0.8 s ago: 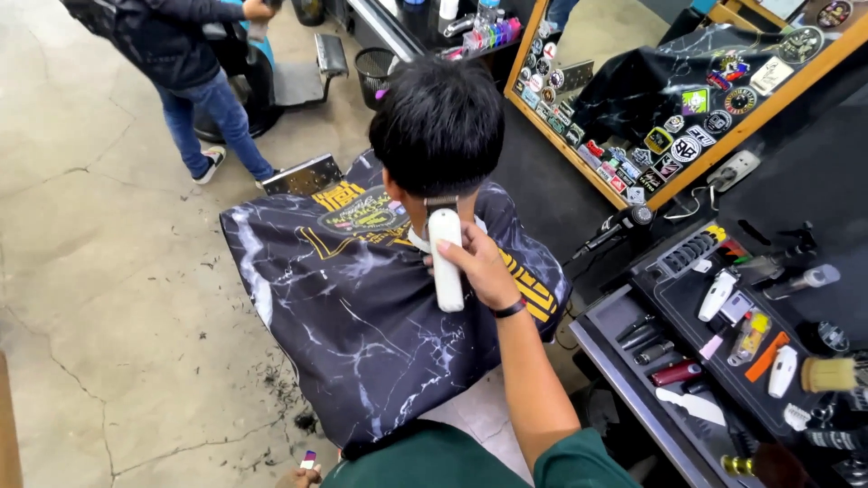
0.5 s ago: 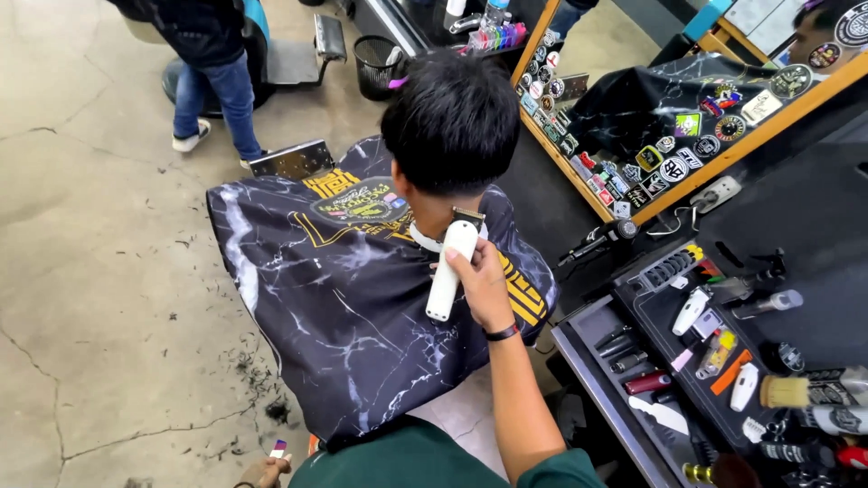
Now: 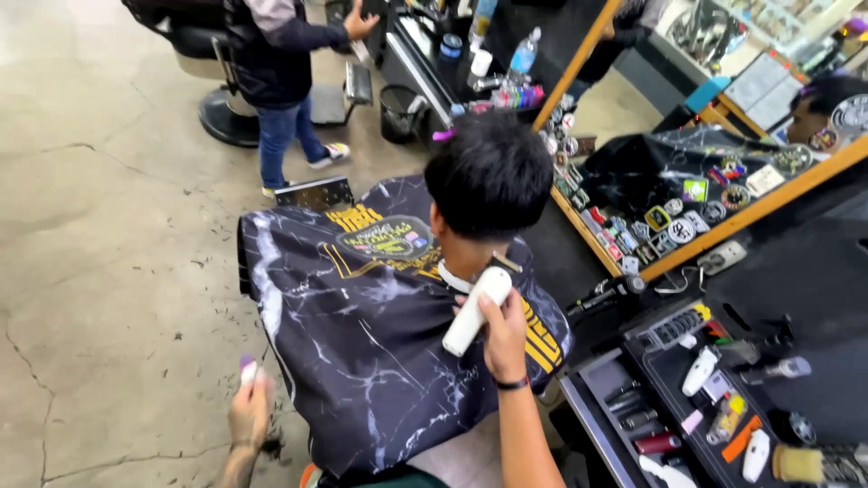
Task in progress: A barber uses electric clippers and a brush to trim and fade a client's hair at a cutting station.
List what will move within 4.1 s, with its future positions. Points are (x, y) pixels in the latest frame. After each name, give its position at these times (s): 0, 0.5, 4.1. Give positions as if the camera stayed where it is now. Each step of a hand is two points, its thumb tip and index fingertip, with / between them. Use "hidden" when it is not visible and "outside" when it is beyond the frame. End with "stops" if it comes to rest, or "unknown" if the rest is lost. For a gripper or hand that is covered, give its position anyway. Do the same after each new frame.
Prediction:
white electric hair clipper: (479, 306) (523, 404) (470, 414)
small purple and white brush: (248, 370) (451, 271) (241, 155)
left hand: (269, 376)/(279, 375) (448, 270)/(428, 279) (254, 174)/(246, 166)
right hand: (481, 297)/(488, 283) (529, 386)/(529, 372) (458, 403)/(477, 395)

